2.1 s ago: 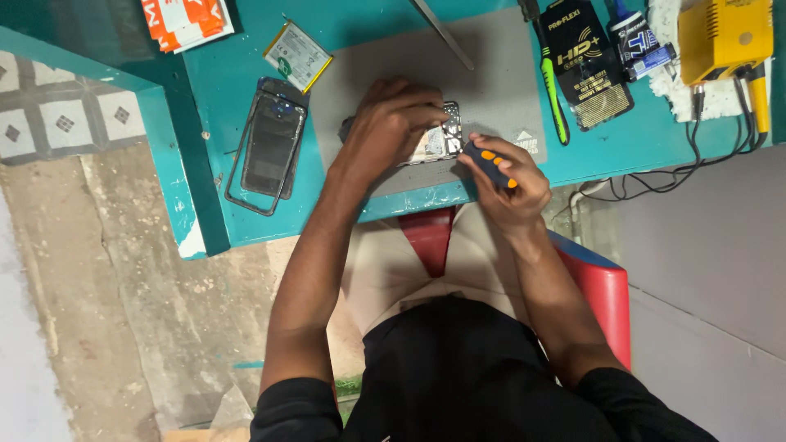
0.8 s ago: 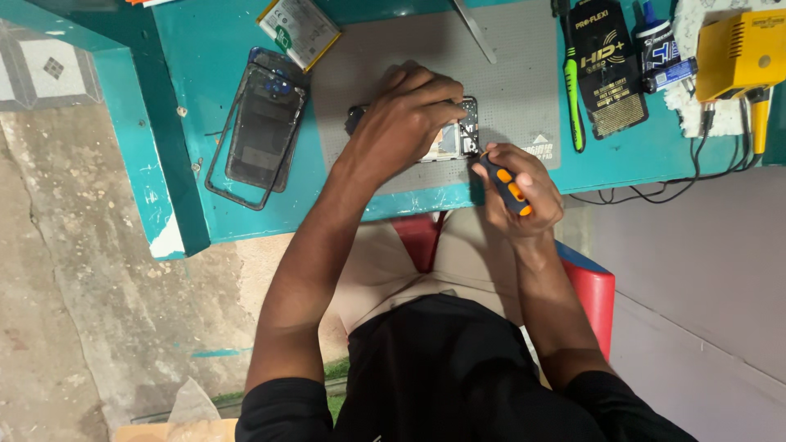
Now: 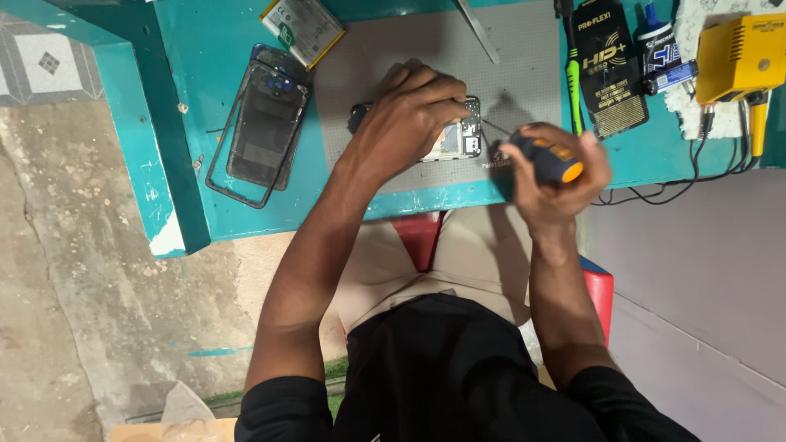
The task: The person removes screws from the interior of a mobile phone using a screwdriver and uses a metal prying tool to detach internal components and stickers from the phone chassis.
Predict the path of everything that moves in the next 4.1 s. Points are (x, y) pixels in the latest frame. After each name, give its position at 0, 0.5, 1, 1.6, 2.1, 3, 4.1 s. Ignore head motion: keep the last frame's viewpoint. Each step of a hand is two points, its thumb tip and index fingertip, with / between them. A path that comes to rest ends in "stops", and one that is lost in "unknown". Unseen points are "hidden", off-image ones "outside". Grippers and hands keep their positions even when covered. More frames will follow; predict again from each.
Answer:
blue and orange screwdriver: (538, 151) (529, 49) (529, 62) (529, 77) stops
metal tweezers: (474, 25) (474, 25) (453, 1) (513, 158) (494, 182) (491, 185) (494, 178)
left hand: (455, 121)/(463, 114) (457, 170)/(462, 118) (461, 161)/(454, 95) (460, 163)/(453, 93) (459, 167)/(450, 94) (458, 168)/(454, 98) (457, 169)/(451, 101)
right hand: (505, 144)/(588, 130) (510, 75)/(549, 12) (472, 17)/(479, 10) (534, 178)/(531, 150) (484, 166)/(492, 149) (479, 166)/(488, 151) (478, 163)/(484, 143)

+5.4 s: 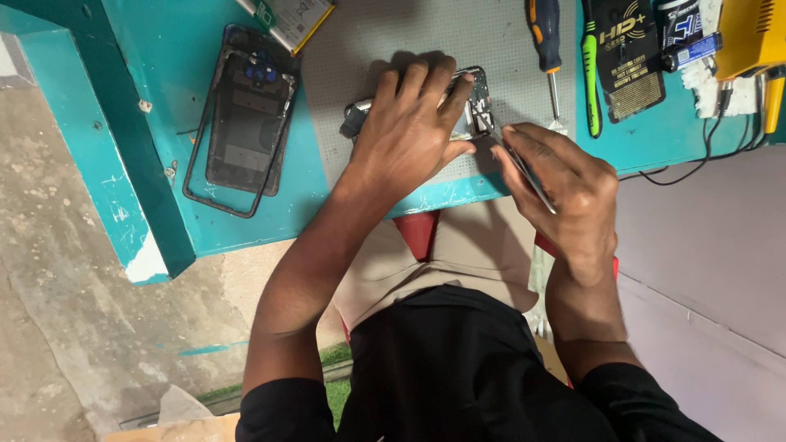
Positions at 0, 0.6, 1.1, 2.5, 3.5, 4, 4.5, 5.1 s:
metal tweezers: (519, 165) (527, 163) (529, 155) (558, 78) (555, 82) (532, 50) (579, 143) (527, 161)
right hand: (499, 150)/(508, 128) (503, 145)/(513, 123) (502, 143)/(518, 121) (505, 93)/(511, 82) (501, 93)/(506, 84) (504, 65)/(503, 67) (531, 123)/(535, 110) (503, 147)/(514, 125)

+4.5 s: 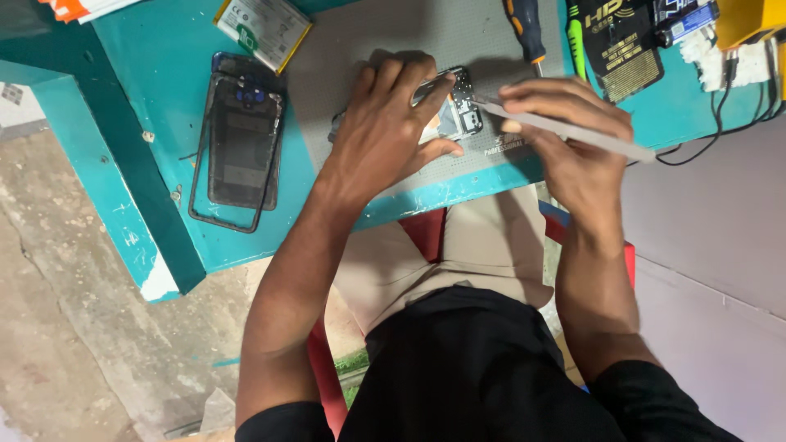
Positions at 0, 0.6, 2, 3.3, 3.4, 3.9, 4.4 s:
opened mobile phone: (409, 117) (407, 116) (407, 107) (404, 106) stops
metal tweezers: (562, 129) (515, 152) (485, 160) (492, 155) (501, 156) (520, 140) (531, 110)
left hand: (454, 159)/(447, 81) (453, 160)/(442, 82) (448, 152)/(438, 76) (448, 148)/(438, 69) (448, 147)/(438, 69) (440, 146)/(434, 68) (429, 117)/(439, 65)
right hand: (512, 113)/(515, 100) (490, 140)/(499, 117) (467, 140)/(476, 121) (476, 136)/(481, 121) (479, 141)/(487, 123) (496, 136)/(497, 116) (506, 116)/(513, 114)

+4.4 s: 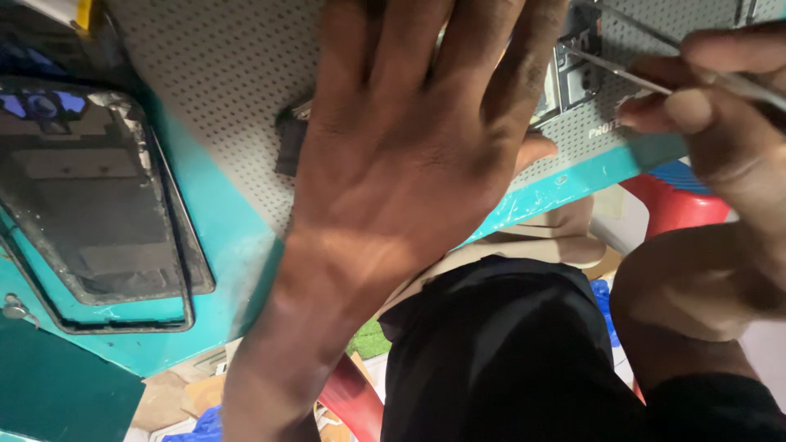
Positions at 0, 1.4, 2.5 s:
opened mobile phone: (448, 76) (451, 87) (416, 137)
metal tweezers: (725, 83) (648, 174) (606, 158)
left hand: (497, 110)/outside (505, 173)/(511, 12) (438, 145)/(500, 61)
right hand: (665, 101)/(662, 72) (622, 166)/(652, 131) (577, 159)/(605, 132)

